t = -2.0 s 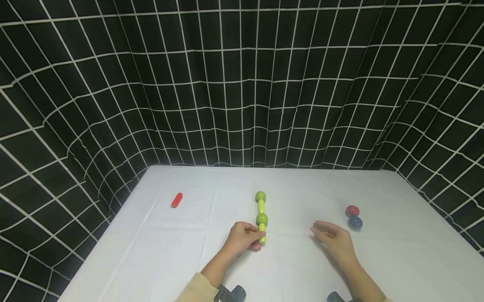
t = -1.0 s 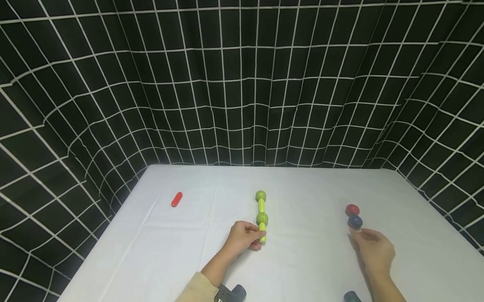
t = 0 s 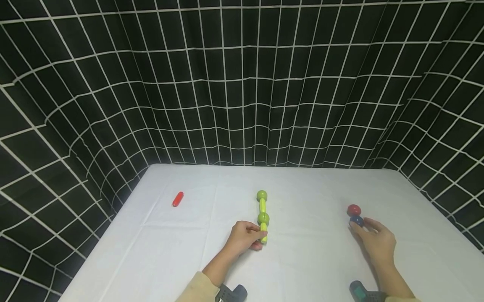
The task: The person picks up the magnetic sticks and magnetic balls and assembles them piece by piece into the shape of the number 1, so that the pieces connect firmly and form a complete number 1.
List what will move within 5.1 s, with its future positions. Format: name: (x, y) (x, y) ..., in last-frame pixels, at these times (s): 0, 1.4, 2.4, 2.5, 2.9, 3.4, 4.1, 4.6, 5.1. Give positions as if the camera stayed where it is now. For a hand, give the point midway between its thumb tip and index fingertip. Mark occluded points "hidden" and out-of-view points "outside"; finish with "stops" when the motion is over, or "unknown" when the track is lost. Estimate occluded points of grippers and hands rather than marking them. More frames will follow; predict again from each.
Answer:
blue magnetic ball: (356, 221) (351, 225) (310, 236) (305, 237) (292, 242) (277, 246) (269, 246) stops
right hand: (367, 221) (358, 226) (315, 236) (310, 239) (296, 243) (280, 247) (273, 249) stops

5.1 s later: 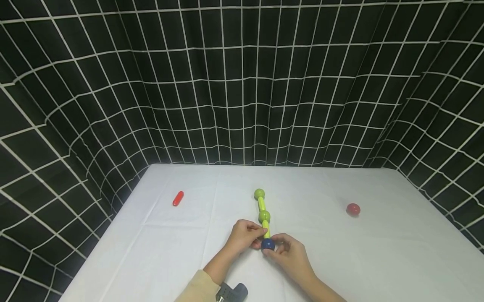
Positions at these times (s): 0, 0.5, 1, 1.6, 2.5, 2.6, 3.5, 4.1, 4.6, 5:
green magnetic stick and ball chain: (264, 215) (262, 214) (262, 214) (262, 214) (262, 215) (262, 215) (260, 213) (259, 210) (257, 206) (256, 202)
blue magnetic ball: (268, 245) (265, 245) (266, 244) (266, 245) (266, 245) (266, 245) (263, 243) (262, 239) (260, 233) (258, 228)
red magnetic stick: (178, 198) (178, 198) (178, 198) (178, 198) (178, 198) (178, 199) (188, 202) (215, 211) (233, 222) (243, 233)
left hand: (270, 232) (238, 218) (189, 209) (173, 208) (180, 200) (181, 200) (192, 207) (220, 217) (238, 224) (249, 236)
right hand: (273, 246) (270, 246) (270, 246) (269, 246) (271, 246) (271, 246) (268, 243) (267, 239) (265, 233) (264, 228)

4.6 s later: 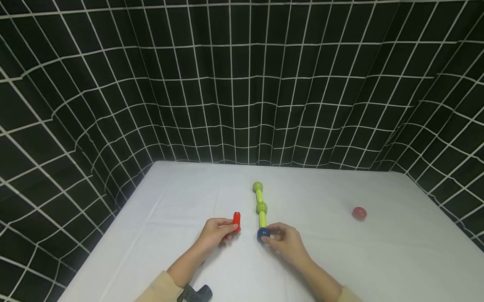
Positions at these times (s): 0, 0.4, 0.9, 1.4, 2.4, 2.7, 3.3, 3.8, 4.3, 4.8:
red magnetic stick: (237, 222) (247, 235) (257, 245) stops
left hand: (241, 225) (252, 237) (262, 248) stops
right hand: (269, 234) (267, 229) (268, 228) (267, 229) (267, 229) (267, 229) (267, 229) (294, 216) (330, 219) (352, 222)

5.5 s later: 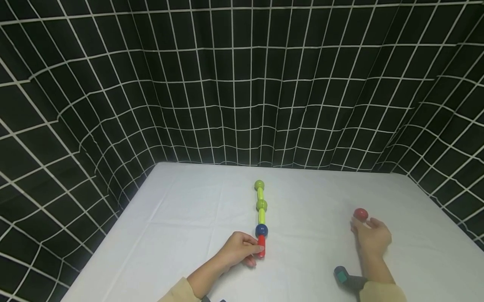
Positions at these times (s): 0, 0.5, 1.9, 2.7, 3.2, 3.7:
red magnetic ball: (361, 214) (360, 214) (347, 223) (320, 233) (297, 242) (275, 254)
right hand: (371, 220) (369, 215) (355, 224) (327, 235) (302, 243) (278, 256)

